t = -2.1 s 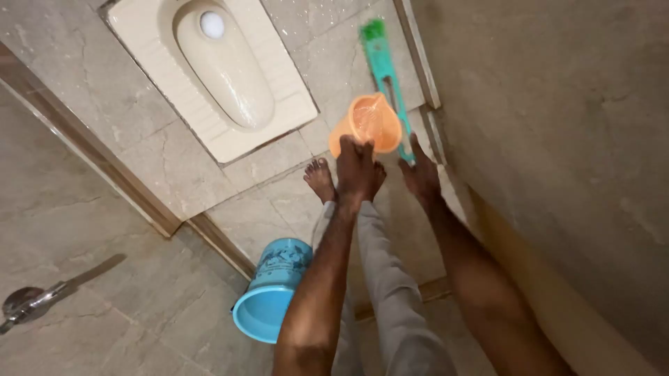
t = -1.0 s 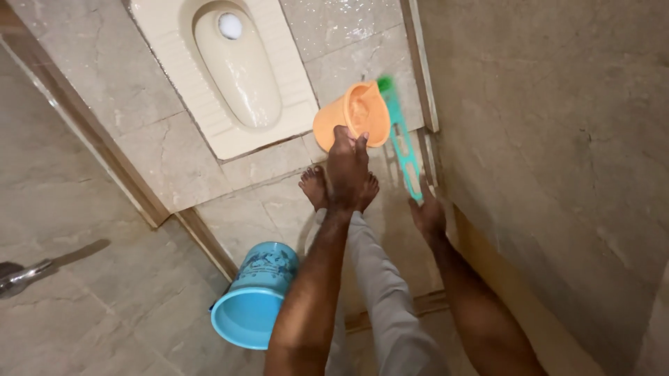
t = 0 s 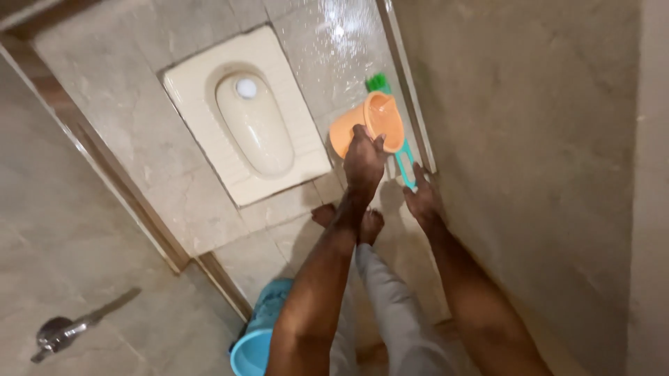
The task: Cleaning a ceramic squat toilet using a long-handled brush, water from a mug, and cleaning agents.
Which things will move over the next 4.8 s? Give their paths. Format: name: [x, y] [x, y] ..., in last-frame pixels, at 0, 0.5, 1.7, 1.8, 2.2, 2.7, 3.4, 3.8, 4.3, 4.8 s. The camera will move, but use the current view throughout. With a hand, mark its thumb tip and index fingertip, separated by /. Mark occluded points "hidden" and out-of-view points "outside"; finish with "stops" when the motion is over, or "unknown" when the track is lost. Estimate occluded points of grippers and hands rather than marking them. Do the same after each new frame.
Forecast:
orange plastic mug: [368, 125] [372, 100] [356, 63] [354, 69] [356, 55] outside [337, 19] outside outside outside
green long-handled toilet brush: [401, 146] [409, 108] [412, 114] [415, 115] [375, 31] [423, 65] [398, 58] outside outside [378, 34]
left hand: [383, 135]/[367, 133] [399, 111]/[383, 101] [379, 78]/[365, 71] [381, 75]/[364, 67] [398, 63]/[382, 52] [392, 8]/[377, 6] [364, 26]/[351, 22] outside outside [309, 1]/[299, 3]
right hand: [406, 188]/[419, 162] [421, 169]/[432, 143] [433, 169]/[439, 138] [430, 161]/[436, 130] [418, 130]/[430, 108] [421, 107]/[432, 79] [414, 110]/[421, 80] [394, 91]/[402, 68] [400, 88]/[401, 72] [396, 101]/[406, 109]

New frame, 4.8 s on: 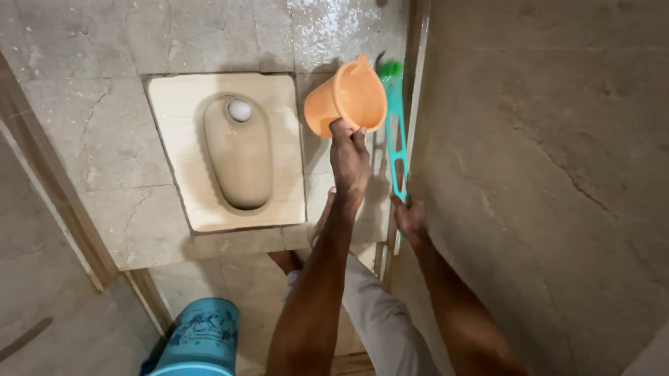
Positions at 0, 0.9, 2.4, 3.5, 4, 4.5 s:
orange plastic mug: [348, 99] [282, 98] [306, 188] [253, 321] outside outside
green long-handled toilet brush: [396, 131] [280, 47] [380, 200] [338, 309] outside outside
left hand: [362, 127]/[350, 123] [297, 124]/[286, 122] [339, 221]/[336, 200] [254, 349]/[244, 348] outside outside
right hand: [393, 199]/[398, 207] [326, 143]/[339, 110] [390, 268]/[394, 245] [343, 353]/[356, 321] outside outside

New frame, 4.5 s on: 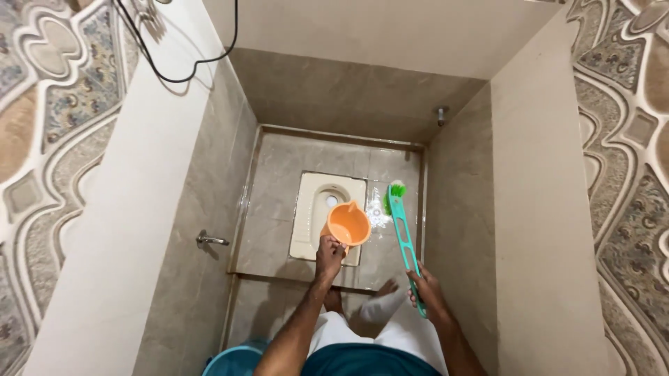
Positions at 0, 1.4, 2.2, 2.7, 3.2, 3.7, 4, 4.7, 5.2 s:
orange plastic mug: [347, 225] [299, 340] outside outside outside [254, 364] outside [270, 325] [287, 296]
green long-handled toilet brush: [406, 245] [381, 252] [322, 336] [309, 343] [297, 318] [310, 320] [312, 319] [323, 305] [345, 303]
left hand: [345, 244]/[336, 241] [309, 361]/[299, 362] outside outside outside [261, 371]/[253, 373] outside [265, 337]/[260, 342] [290, 305]/[283, 305]
right hand: [409, 274]/[416, 262] [389, 295]/[391, 277] [331, 375]/[333, 361] outside/[323, 369] [307, 357]/[313, 341] [316, 354]/[323, 339] [318, 354]/[325, 340] [327, 335]/[333, 325] [346, 336]/[352, 326]

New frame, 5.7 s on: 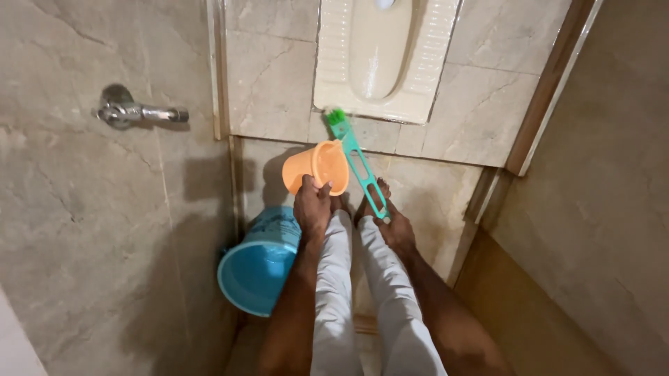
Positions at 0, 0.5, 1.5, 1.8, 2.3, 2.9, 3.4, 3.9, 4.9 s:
orange plastic mug: [318, 169] [308, 131] [307, 66] [306, 52] [301, 0] outside outside outside [440, 25]
green long-handled toilet brush: [362, 169] [352, 141] [348, 66] [349, 116] [352, 20] outside outside outside [448, 86]
left hand: [331, 183]/[316, 185] [313, 147]/[301, 149] [314, 89]/[304, 88] [319, 76]/[307, 77] [321, 26]/[308, 28] outside outside outside [451, 49]/[438, 49]
right hand: [376, 220]/[384, 198] [361, 190]/[375, 168] [351, 124]/[357, 111] [364, 167]/[375, 146] [353, 90]/[368, 73] [346, 58]/[361, 48] [381, 49]/[400, 35] [437, 49]/[452, 35] [438, 141]/[454, 128]

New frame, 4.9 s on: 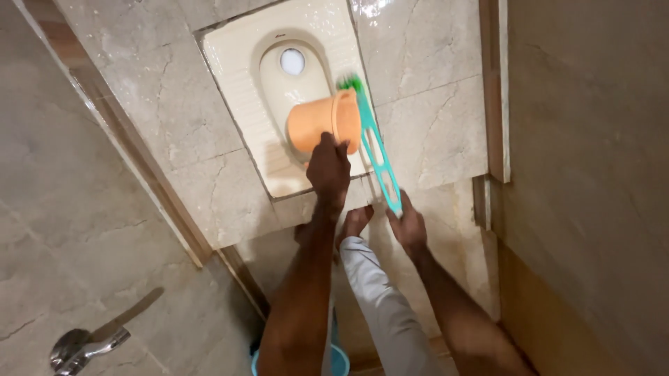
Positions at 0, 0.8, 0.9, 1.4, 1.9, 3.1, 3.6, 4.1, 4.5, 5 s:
orange plastic mug: [325, 123] [331, 202] [332, 207] [361, 229] [328, 229] [202, 196] [207, 185] [268, 172] [260, 143] [260, 193]
green long-handled toilet brush: [375, 149] [392, 227] [379, 236] [422, 223] [370, 248] [270, 188] [297, 208] [336, 193] [305, 173] [295, 139]
left hand: [347, 140]/[334, 144] [356, 219]/[344, 221] [359, 224]/[347, 225] [387, 239]/[375, 241] [358, 237]/[348, 242] [233, 205]/[225, 211] [242, 192]/[232, 197] [299, 183]/[294, 179] [259, 161]/[257, 167] [258, 214]/[256, 221]
right hand: [387, 210]/[400, 187] [397, 285]/[410, 264] [391, 290]/[401, 267] [420, 279]/[433, 259] [383, 283]/[387, 257] [283, 237]/[288, 221] [299, 247]/[309, 237] [350, 240]/[357, 226] [321, 209]/[325, 202] [302, 181]/[311, 176]

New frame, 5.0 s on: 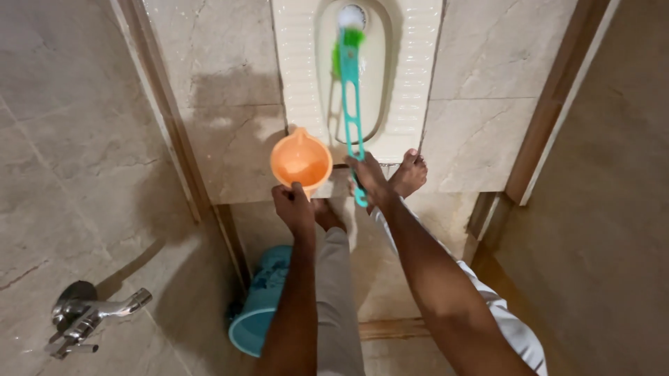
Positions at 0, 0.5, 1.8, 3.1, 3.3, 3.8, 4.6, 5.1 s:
orange plastic mug: [301, 161] [320, 156] [306, 215] outside outside outside outside [294, 373]
green long-handled toilet brush: [352, 113] [384, 110] [399, 193] outside outside outside outside [341, 369]
left hand: [294, 182]/[290, 189] [312, 174]/[304, 181] [298, 232]/[290, 237] outside outside outside outside outside/[306, 371]
right hand: [349, 159]/[355, 156] [401, 162]/[410, 153] [408, 236]/[417, 244] outside outside outside outside outside

